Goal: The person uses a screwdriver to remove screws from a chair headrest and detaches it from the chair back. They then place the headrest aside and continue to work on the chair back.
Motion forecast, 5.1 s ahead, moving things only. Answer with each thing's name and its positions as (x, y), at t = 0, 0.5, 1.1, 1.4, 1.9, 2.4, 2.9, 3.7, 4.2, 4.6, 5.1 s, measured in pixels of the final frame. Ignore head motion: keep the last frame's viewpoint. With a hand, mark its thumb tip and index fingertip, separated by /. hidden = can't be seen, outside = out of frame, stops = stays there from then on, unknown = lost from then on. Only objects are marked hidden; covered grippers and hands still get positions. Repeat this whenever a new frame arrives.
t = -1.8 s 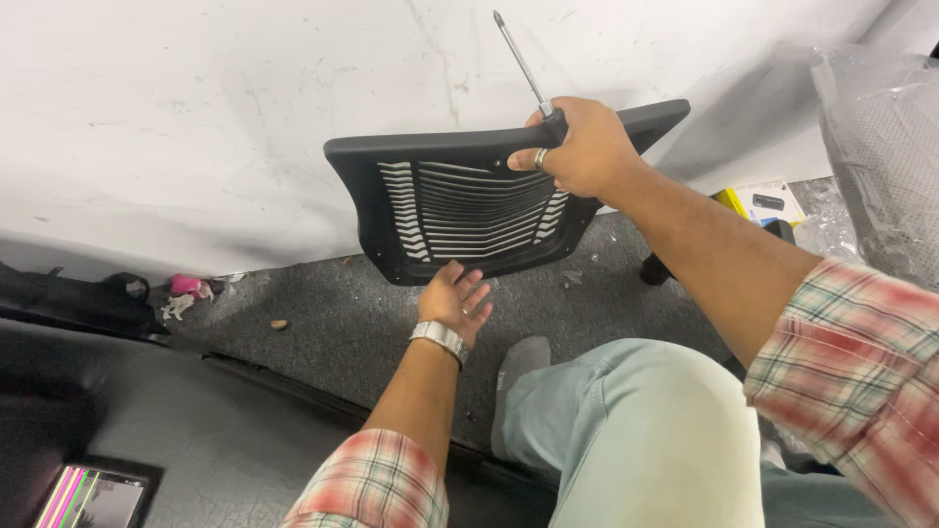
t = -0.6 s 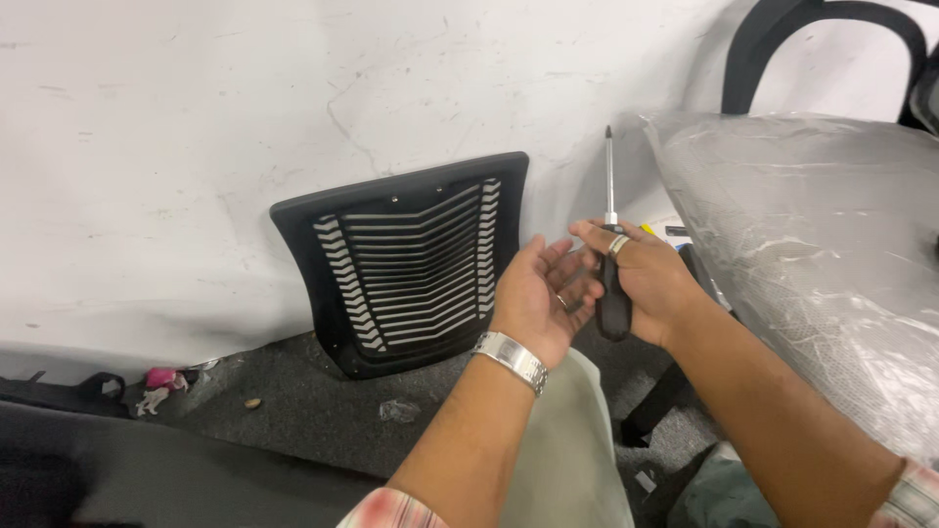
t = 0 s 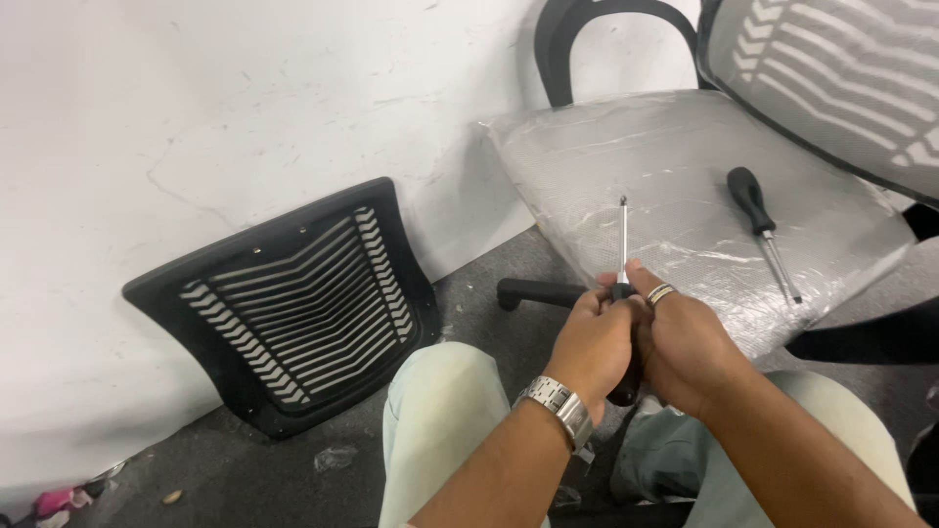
black-handled screwdriver: (624, 299) (716, 249) (713, 226) (713, 227) (697, 294) (823, 478) outside outside outside (894, 524) (912, 495)
black-handled screwdriver: (764, 230) (764, 230) (790, 216) (779, 223) (748, 295) (875, 494) outside outside hidden hidden hidden
left hand: (633, 304)/(624, 295) (747, 240)/(740, 259) (731, 192)/(732, 214) (702, 171)/(727, 212) (665, 225)/(708, 277) (855, 431)/(841, 457) (928, 515)/(918, 511) outside outside (934, 517)/(922, 519) outside/(878, 464)
right hand: (643, 265)/(596, 288) (789, 191)/(744, 217) (763, 225)/(810, 212) (768, 248)/(771, 236) (763, 246)/(720, 261) (891, 417)/(827, 461) outside/(899, 520) outside outside outside (924, 446)/(872, 448)

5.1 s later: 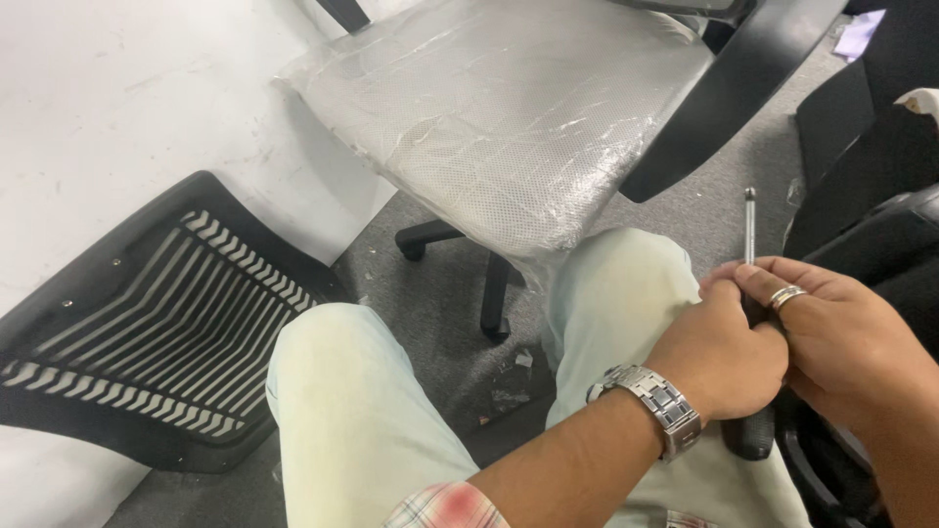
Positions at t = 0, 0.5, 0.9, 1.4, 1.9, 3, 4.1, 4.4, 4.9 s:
black-handled screwdriver: (750, 320) (779, 202) (747, 169) (653, 176) (456, 202) (661, 168) (521, 281) (521, 323) (496, 307)
plastic-wrapped office chair: (521, 95) (526, 86) (518, 74) (497, 74) (507, 76) (491, 69) (495, 82) (500, 78) (507, 68)
left hand: (768, 332)/(725, 300) (556, 227)/(483, 215) (557, 233)/(454, 189) (480, 227)/(402, 195) (466, 208)/(409, 190) (448, 34)/(482, 69) (311, 111)/(336, 118) (341, 111)/(377, 132) (348, 112)/(385, 139)
right hand: (752, 271)/(717, 287) (800, 124)/(797, 112) (714, 116)/(748, 120) (611, 120)/(640, 127) (397, 181)/(398, 159) (654, 83)/(632, 113) (489, 234)/(466, 240) (491, 251)/(483, 277) (490, 277)/(460, 271)

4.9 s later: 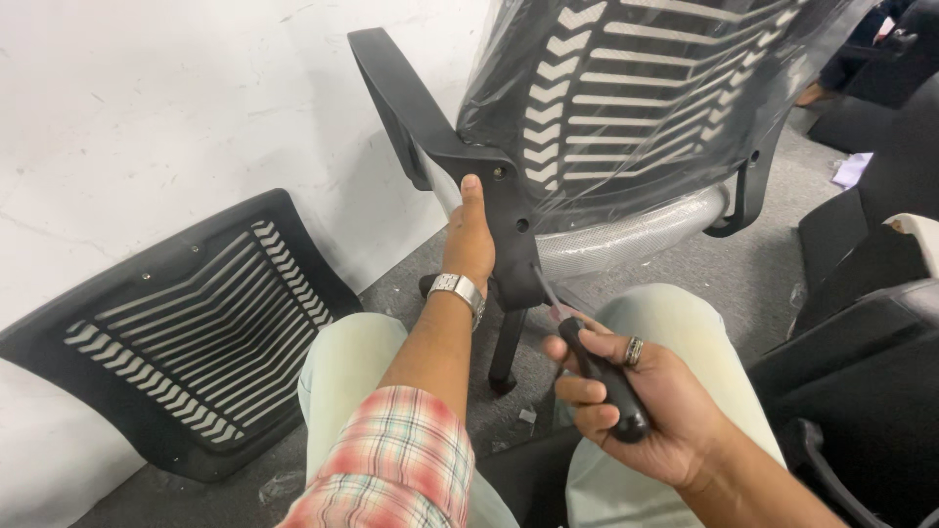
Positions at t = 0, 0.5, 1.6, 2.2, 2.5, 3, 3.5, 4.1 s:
black-handled screwdriver: (587, 352) (577, 352) (572, 311) (565, 304) (562, 300) (629, 325) (623, 315) (629, 320)
plastic-wrapped office chair: (594, 164) (562, 203) (575, 195) (569, 191) (566, 192) (554, 200) stops
left hand: (466, 178)/(475, 203) (428, 236)/(437, 239) (451, 209)/(459, 226) (438, 205)/(458, 218) (443, 211)/(454, 228) (478, 229)/(487, 226) (479, 226)/(480, 231) (483, 225)/(487, 226)
right hand: (586, 325)/(556, 317) (589, 343)/(557, 346) (603, 308)/(540, 315) (572, 296)/(544, 320) (556, 313)/(564, 331) (640, 304)/(623, 337) (620, 341)/(646, 365) (650, 307)/(599, 314)

